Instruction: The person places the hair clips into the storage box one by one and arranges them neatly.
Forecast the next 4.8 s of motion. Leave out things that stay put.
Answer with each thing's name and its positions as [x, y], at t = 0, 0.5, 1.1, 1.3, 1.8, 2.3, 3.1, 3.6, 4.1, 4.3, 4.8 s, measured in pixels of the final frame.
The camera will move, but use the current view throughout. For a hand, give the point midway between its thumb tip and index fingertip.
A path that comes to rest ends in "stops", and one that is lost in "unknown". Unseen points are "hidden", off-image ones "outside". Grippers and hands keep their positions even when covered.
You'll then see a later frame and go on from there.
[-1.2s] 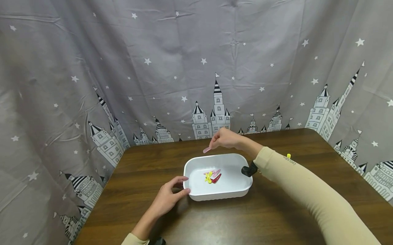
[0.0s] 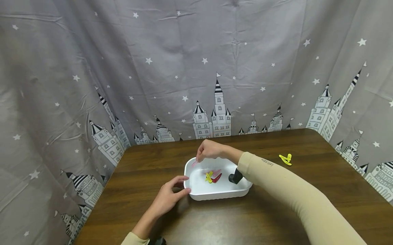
pink hair clip: [195, 165] [197, 169] [202, 173] stops
right hand: [191, 161] [190, 164] [194, 159] [199, 156] [219, 148] [242, 144] [264, 142] [271, 145] [277, 149] [278, 151] [280, 154]

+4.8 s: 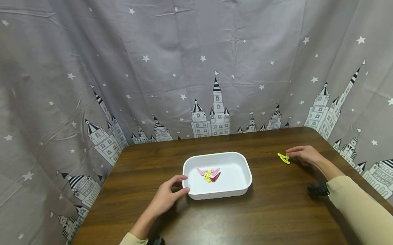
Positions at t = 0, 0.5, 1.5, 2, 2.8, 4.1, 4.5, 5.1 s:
right hand: [279, 153] [279, 158] [278, 160] [276, 160] [277, 163] [277, 164] [278, 162] [277, 158]

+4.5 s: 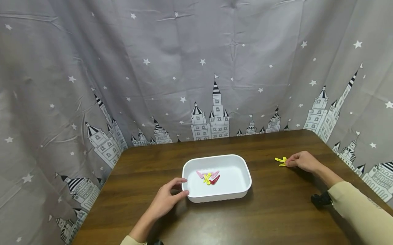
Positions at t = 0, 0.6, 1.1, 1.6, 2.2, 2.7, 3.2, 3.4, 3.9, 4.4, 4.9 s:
yellow hair clip: [283, 165] [285, 161] [276, 155] [268, 149] [255, 145] [244, 145] [231, 148] [228, 149] [219, 153] [212, 156] [206, 161]
right hand: [277, 165] [276, 161] [270, 154] [262, 148] [249, 143] [238, 144] [226, 146] [222, 146] [213, 151] [206, 155] [200, 159]

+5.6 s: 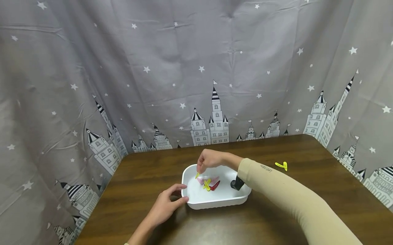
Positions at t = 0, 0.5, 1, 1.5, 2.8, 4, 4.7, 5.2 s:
yellow hair clip: [198, 175] [195, 178] [195, 184] stops
right hand: [192, 172] [190, 176] [192, 172] [203, 164] [238, 148] [272, 154] [277, 161] [276, 163]

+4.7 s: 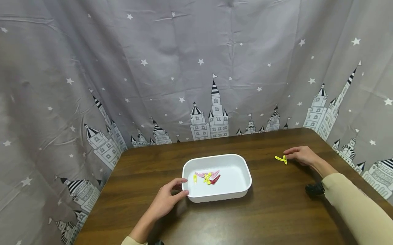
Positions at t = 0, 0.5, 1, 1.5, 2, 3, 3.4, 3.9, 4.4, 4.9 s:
yellow hair clip: [285, 160] [285, 160] [285, 161] [284, 161] [283, 162] [284, 161] [284, 161] [286, 160] [285, 156] [283, 152]

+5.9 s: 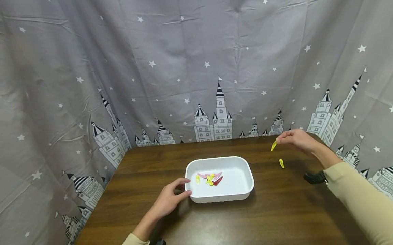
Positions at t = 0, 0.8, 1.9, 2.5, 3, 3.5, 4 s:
yellow hair clip: [274, 146] [261, 141] [239, 143] [230, 147] [220, 152] [213, 159] [208, 166]
right hand: [268, 142] [255, 137] [234, 138] [224, 142] [214, 148] [206, 154] [201, 161]

